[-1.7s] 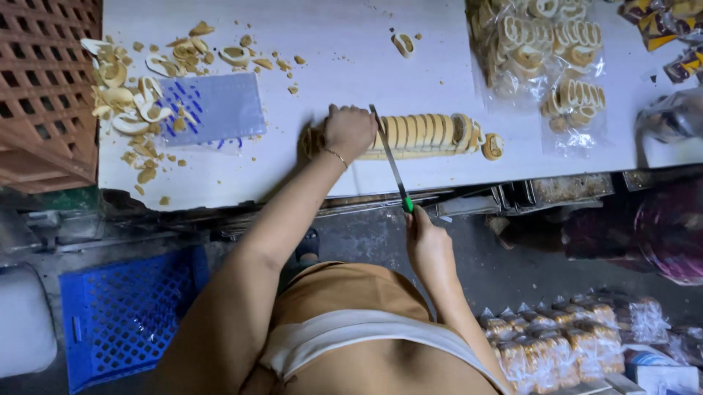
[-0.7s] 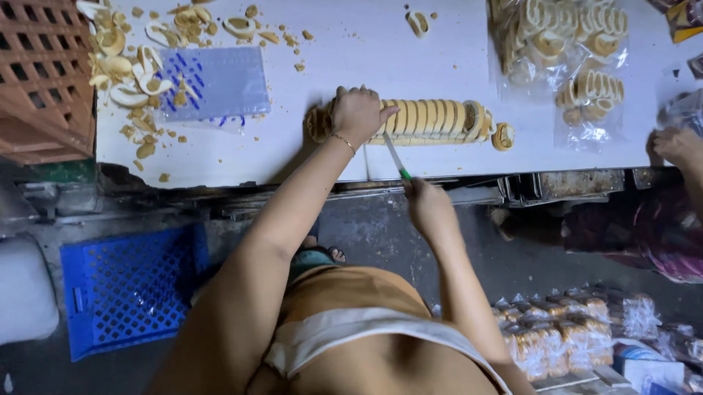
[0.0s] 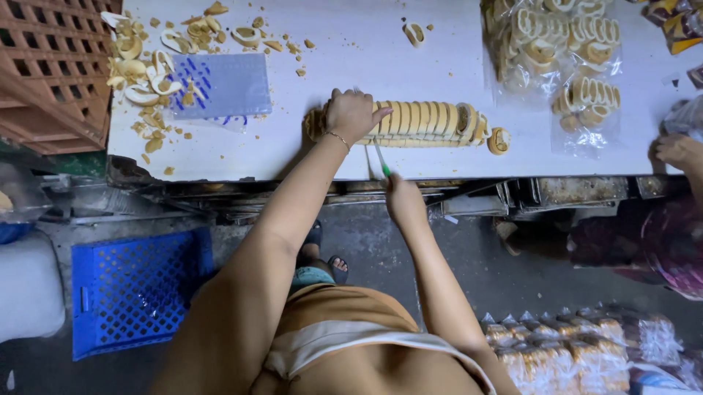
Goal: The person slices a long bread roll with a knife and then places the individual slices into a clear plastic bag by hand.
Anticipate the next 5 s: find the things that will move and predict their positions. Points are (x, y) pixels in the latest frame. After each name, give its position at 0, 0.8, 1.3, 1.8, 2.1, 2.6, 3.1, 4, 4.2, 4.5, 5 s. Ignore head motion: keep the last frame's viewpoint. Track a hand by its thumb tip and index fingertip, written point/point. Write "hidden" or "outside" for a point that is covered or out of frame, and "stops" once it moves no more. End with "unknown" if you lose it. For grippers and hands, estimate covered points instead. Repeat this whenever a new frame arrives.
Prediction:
green-handled knife: (378, 147) (404, 167) (374, 122) (378, 152) (362, 135) (358, 139) (369, 142) (366, 148) (345, 112) (358, 148) (355, 150)
left hand: (390, 111)/(361, 113) (374, 99)/(356, 108) (368, 100)/(359, 107) (382, 101)/(354, 97) (381, 101)/(353, 106) (376, 96)/(348, 100) (353, 99)/(346, 104) (368, 96)/(348, 83) (368, 96)/(349, 88) (365, 93)/(349, 89) (365, 91)/(349, 95)
right hand: (385, 178)/(389, 177) (414, 224)/(417, 219) (389, 159)/(394, 168) (392, 188)/(395, 185) (371, 164)/(377, 166) (369, 171)/(371, 164) (385, 197)/(388, 186) (381, 184)/(383, 180) (355, 140)/(359, 142) (374, 189)/(379, 183) (366, 194)/(372, 186)

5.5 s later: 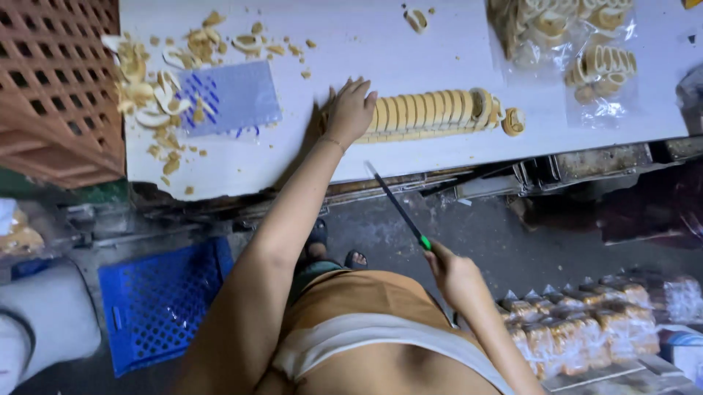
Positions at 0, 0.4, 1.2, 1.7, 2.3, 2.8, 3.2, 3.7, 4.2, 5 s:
green-handled knife: (400, 206) (387, 121) (369, 106) (382, 150) (372, 144) (403, 164) (370, 116) (363, 124) (352, 118) (358, 150)
long sliced bread roll: (413, 114) (416, 97) (417, 101) (416, 101) (417, 101) (417, 98) (412, 100) (408, 105) (408, 101) (410, 100)
left hand: (374, 87)/(368, 82) (366, 77)/(360, 81) (382, 85)/(359, 69) (380, 81)/(355, 64) (377, 82)/(354, 67) (362, 78)/(358, 61) (357, 82)/(342, 56) (358, 87)/(344, 63) (353, 81)/(342, 60) (347, 79)/(341, 62)
right hand: (425, 247)/(429, 240) (404, 183)/(409, 172) (385, 136)/(389, 140) (400, 183)/(403, 180) (386, 186)/(392, 178) (422, 224)/(427, 213) (386, 169)/(391, 164) (379, 153)/(382, 157) (363, 141)/(369, 144) (377, 196)/(380, 186)

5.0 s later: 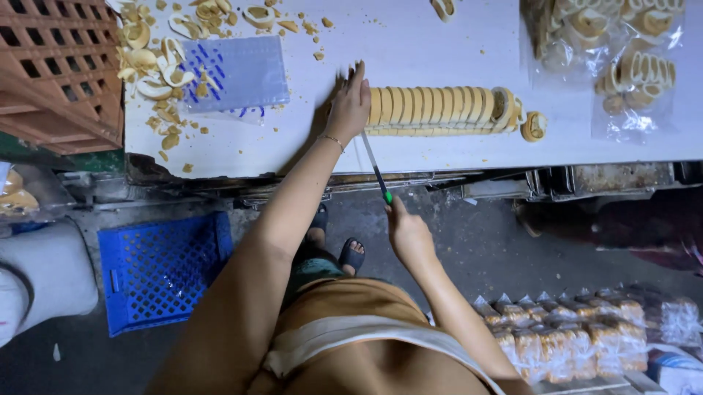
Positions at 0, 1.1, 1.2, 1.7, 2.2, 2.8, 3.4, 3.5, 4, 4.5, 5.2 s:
green-handled knife: (372, 160) (380, 124) (376, 118) (363, 72) (370, 106) (372, 124) (381, 144) (373, 126) (372, 132) (373, 140) (359, 120)
long sliced bread roll: (429, 110) (437, 102) stops
left hand: (366, 84)/(360, 66) (369, 112)/(365, 89) (373, 116)/(364, 88) (372, 117)/(364, 90) (372, 115)/(365, 90) (368, 115)/(365, 91) (367, 111)/(366, 90) (366, 111)/(364, 90) (363, 108)/(362, 89) (359, 107)/(358, 95) (354, 107)/(353, 93)
right hand: (388, 209)/(392, 198) (392, 192)/(400, 179) (389, 184)/(397, 172) (378, 122)/(383, 128) (385, 158)/(391, 158) (388, 174)/(394, 173) (400, 191)/(407, 184) (388, 169)/(393, 170) (388, 172)/(393, 176) (386, 183)/(392, 180) (369, 163)/(373, 163)

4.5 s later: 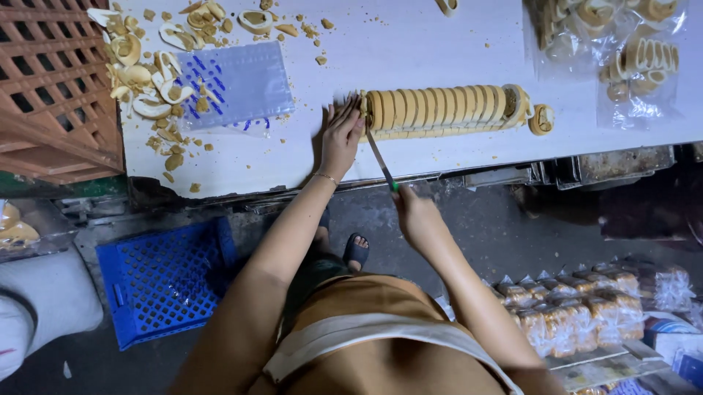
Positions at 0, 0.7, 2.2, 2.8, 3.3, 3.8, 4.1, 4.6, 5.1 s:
green-handled knife: (378, 154) (363, 134) (404, 164) (412, 148) (385, 150) (392, 151) (391, 155) (396, 156) (400, 150)
long sliced bread roll: (444, 111) (441, 112) (453, 113) (461, 102) stops
rounded bread end scrap: (360, 106) (355, 106) (368, 122) (262, 28) (241, 23) stops
thick bread end piece: hidden hidden hidden (367, 128) (368, 127) (370, 124) (342, 119) (353, 123) (361, 125)
left hand: (361, 119)/(359, 107) (356, 119)/(354, 105) (383, 143)/(371, 79) (349, 101)/(345, 72) (374, 147)/(365, 111) (371, 145)/(361, 98) (319, 125)/(321, 93) (312, 126)/(315, 123) (364, 149)/(365, 121)
right hand: (393, 196)/(398, 192) (374, 176)/(378, 175) (431, 227)/(433, 215) (426, 210)/(428, 208) (403, 208)/(405, 197) (407, 208)/(410, 200) (407, 210)/(410, 200) (412, 214)/(414, 203) (414, 213)/(416, 202)

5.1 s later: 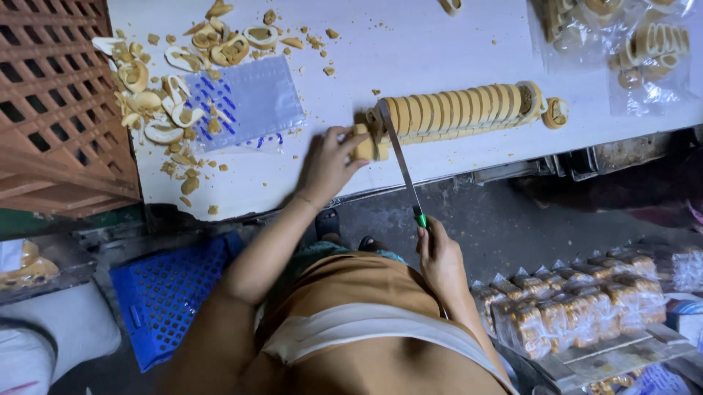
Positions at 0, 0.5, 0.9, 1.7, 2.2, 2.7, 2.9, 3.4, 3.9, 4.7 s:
green-handled knife: (403, 167) (382, 165) (381, 169) (376, 176) (399, 236) (565, 108) (561, 151) stops
long sliced bread roll: (457, 114) (457, 114) (457, 114) (457, 114) (457, 114) (458, 110) (440, 122) (445, 95) (424, 95) (424, 95)
thick bread end piece: (361, 143) (365, 144) (366, 149) (365, 137) (364, 149) (360, 144) (353, 147) (351, 116) (329, 124) (329, 124)
clear plastic bag: hidden hidden hidden hidden hidden hidden hidden hidden (229, 128) (417, 189)
left hand: (366, 167)/(365, 139) (369, 157)/(363, 129) (367, 162)/(363, 131) (366, 152)/(360, 123) (367, 160)/(362, 133) (388, 166)/(366, 125) (396, 173)/(361, 131) (409, 126)/(367, 96) (223, 121)/(227, 132) (412, 220)/(413, 219)
right hand: (422, 229)/(423, 218) (400, 226)/(404, 209) (399, 224)/(403, 211) (391, 220)/(394, 211) (431, 290)/(435, 273) (583, 136)/(590, 127) (513, 159)/(562, 107) (477, 127)/(515, 72) (434, 136)/(440, 108) (419, 144)/(413, 155)

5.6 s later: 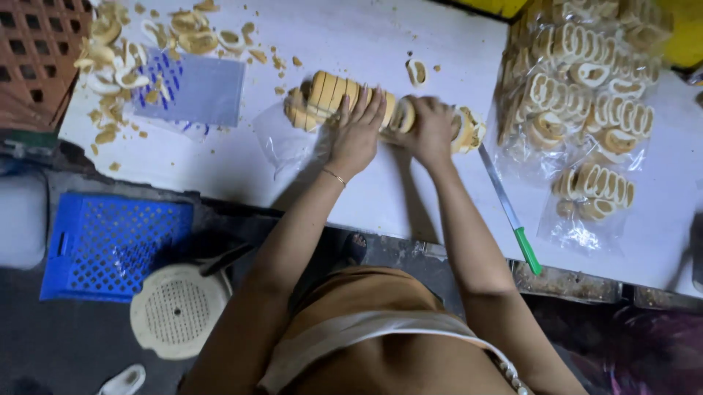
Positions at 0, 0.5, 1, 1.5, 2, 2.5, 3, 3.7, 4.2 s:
clear plastic bag: (288, 137) (288, 137) (288, 137) (288, 137) (288, 137) (294, 141) (272, 155) (273, 138) (276, 141)
handful of bread slices: (426, 118) (409, 163) (402, 173) (403, 170) (369, 170) (374, 172) (257, 162) (253, 122) (238, 129)
left hand: (367, 133)/(382, 99) (395, 179)/(381, 169) (406, 202)/(395, 146) (364, 194)/(375, 170) (342, 201)/(360, 194) (280, 171)/(290, 168) (235, 170)/(238, 156) (226, 170)/(221, 172) (214, 159)/(206, 149)
right hand: (389, 145)/(408, 101) (408, 173)/(411, 159) (399, 173)/(417, 159) (420, 168)/(436, 172) (358, 196)/(368, 150) (360, 203)/(368, 160) (258, 200)/(248, 150) (233, 154)/(225, 133) (264, 136)/(248, 118)

